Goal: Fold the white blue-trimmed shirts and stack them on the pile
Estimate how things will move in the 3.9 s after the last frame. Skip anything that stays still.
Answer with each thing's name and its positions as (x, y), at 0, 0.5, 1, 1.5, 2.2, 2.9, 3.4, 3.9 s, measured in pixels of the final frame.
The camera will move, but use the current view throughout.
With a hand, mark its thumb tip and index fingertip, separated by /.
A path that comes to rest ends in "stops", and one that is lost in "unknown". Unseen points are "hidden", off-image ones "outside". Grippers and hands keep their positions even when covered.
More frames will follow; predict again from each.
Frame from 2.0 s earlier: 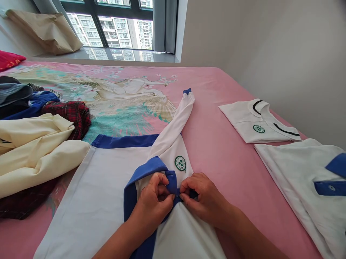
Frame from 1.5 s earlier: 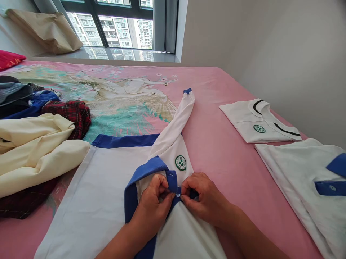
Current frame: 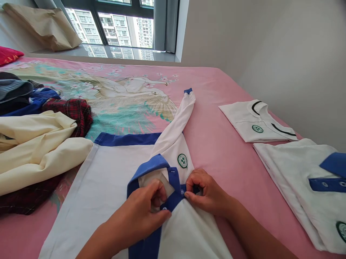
white long-sleeved polo shirt with blue trim: (138, 191) (116, 207) (115, 202) (119, 202) (119, 204) stops
left hand: (167, 210)/(166, 201) (150, 226)/(153, 218) (154, 199)/(144, 193) (158, 195)/(150, 195) (155, 197)/(147, 197) (157, 195)/(151, 197) (157, 196)/(150, 194) (159, 194)/(149, 191)
right hand: (189, 194)/(192, 195) (164, 178)/(169, 181) (165, 195)/(160, 195) (169, 192)/(167, 194) (168, 195)/(166, 195) stops

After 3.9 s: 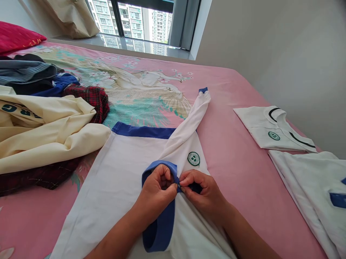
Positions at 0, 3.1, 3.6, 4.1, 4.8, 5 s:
white long-sleeved polo shirt with blue trim: (138, 191) (235, 208) (193, 198) (187, 188) (174, 186) (174, 184)
left hand: (176, 186)/(167, 182) (244, 132)/(232, 132) (102, 179)/(100, 164) (102, 182)/(102, 161) (127, 129)/(125, 124) (125, 121)/(122, 122)
right hand: (186, 188)/(184, 187) outside/(315, 254) (255, 148)/(248, 148) (240, 132)/(240, 132) (235, 137)/(235, 139) (237, 137)/(236, 138)

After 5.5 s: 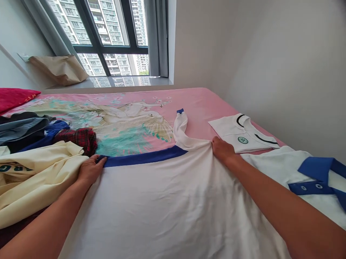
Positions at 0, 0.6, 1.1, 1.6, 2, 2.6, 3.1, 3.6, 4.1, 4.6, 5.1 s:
white long-sleeved polo shirt with blue trim: (165, 205) (170, 205) (165, 208) (166, 222) (168, 242) (169, 248) (168, 244) (162, 236) (164, 226) (164, 222) (163, 226)
left hand: (107, 158)/(105, 159) (129, 177)/(130, 165) (194, 207)/(192, 183) (104, 238)/(106, 216) outside outside/(247, 253) outside/(251, 258) outside outside/(255, 236) (227, 221)/(211, 191) (205, 227)/(196, 196)
right hand: (212, 145)/(213, 145) (217, 153)/(220, 154) (218, 184)/(215, 171) (231, 187)/(226, 174) outside unknown

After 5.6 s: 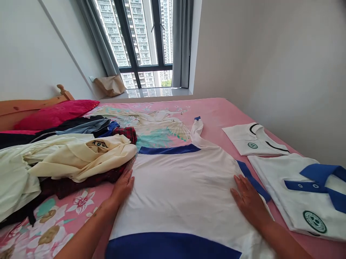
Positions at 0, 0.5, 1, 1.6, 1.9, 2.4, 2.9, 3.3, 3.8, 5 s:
white long-sleeved polo shirt with blue trim: (181, 191) (178, 186) (177, 182) (174, 182) (173, 179) (172, 182) (171, 176) (177, 182) (176, 184) (183, 188)
left hand: (132, 176)/(131, 170) (148, 159)/(150, 154) (143, 150)/(146, 145) (142, 149)/(141, 148) (142, 150)/(144, 146) (141, 149)/(140, 147) (163, 174)/(170, 167) (149, 148)/(150, 144) unknown
right hand: (232, 190)/(234, 177) (199, 160)/(197, 153) (203, 142)/(206, 142) (205, 137)/(208, 138) (195, 144)/(188, 140) (194, 140)/(194, 139) (181, 173)/(175, 168) (196, 145)/(197, 139) (206, 146)/(205, 142) (213, 188)/(214, 174)

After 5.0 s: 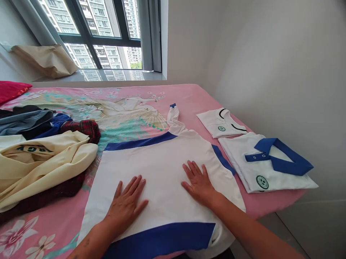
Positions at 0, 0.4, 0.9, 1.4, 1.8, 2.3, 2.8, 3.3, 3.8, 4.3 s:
white long-sleeved polo shirt with blue trim: (161, 183) (162, 188) (162, 188) (159, 197) (159, 204) (160, 203) (162, 193) (160, 190) (159, 187) (159, 187)
left hand: (136, 199)/(137, 180) (133, 213)/(134, 192) outside/(94, 244) outside outside outside (156, 229)/(157, 205) (143, 244)/(133, 217) (163, 232)/(158, 204) (142, 240)/(131, 211)
right hand: (190, 177)/(191, 162) (193, 190)/(194, 174) (224, 201)/(226, 186) (225, 206)/(222, 190) outside/(150, 250) outside (167, 220)/(165, 198) (211, 206)/(215, 189) (186, 215)/(183, 192) (213, 200)/(220, 183)

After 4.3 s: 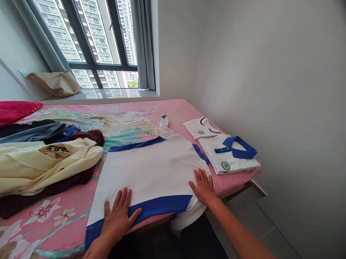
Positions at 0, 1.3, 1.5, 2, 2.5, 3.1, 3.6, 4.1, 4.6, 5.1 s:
white long-sleeved polo shirt with blue trim: (151, 173) (153, 172) (153, 173) (153, 174) (151, 172) (152, 171) (150, 174) (154, 170) (152, 175) (154, 183)
left hand: (139, 208)/(131, 190) (140, 171)/(143, 163) (131, 162)/(130, 156) (125, 156)/(124, 149) (115, 151)/(116, 148) (121, 159)/(121, 153) (122, 185)/(121, 174) (128, 209)/(129, 192) outside/(147, 253) outside
right hand: (191, 181)/(197, 170) (163, 165)/(160, 158) (168, 154)/(170, 148) (178, 146)/(178, 140) (177, 144)/(179, 139) (177, 145)/(179, 139) (173, 153)/(175, 147) (182, 190)/(180, 177) (199, 217)/(198, 215) unknown

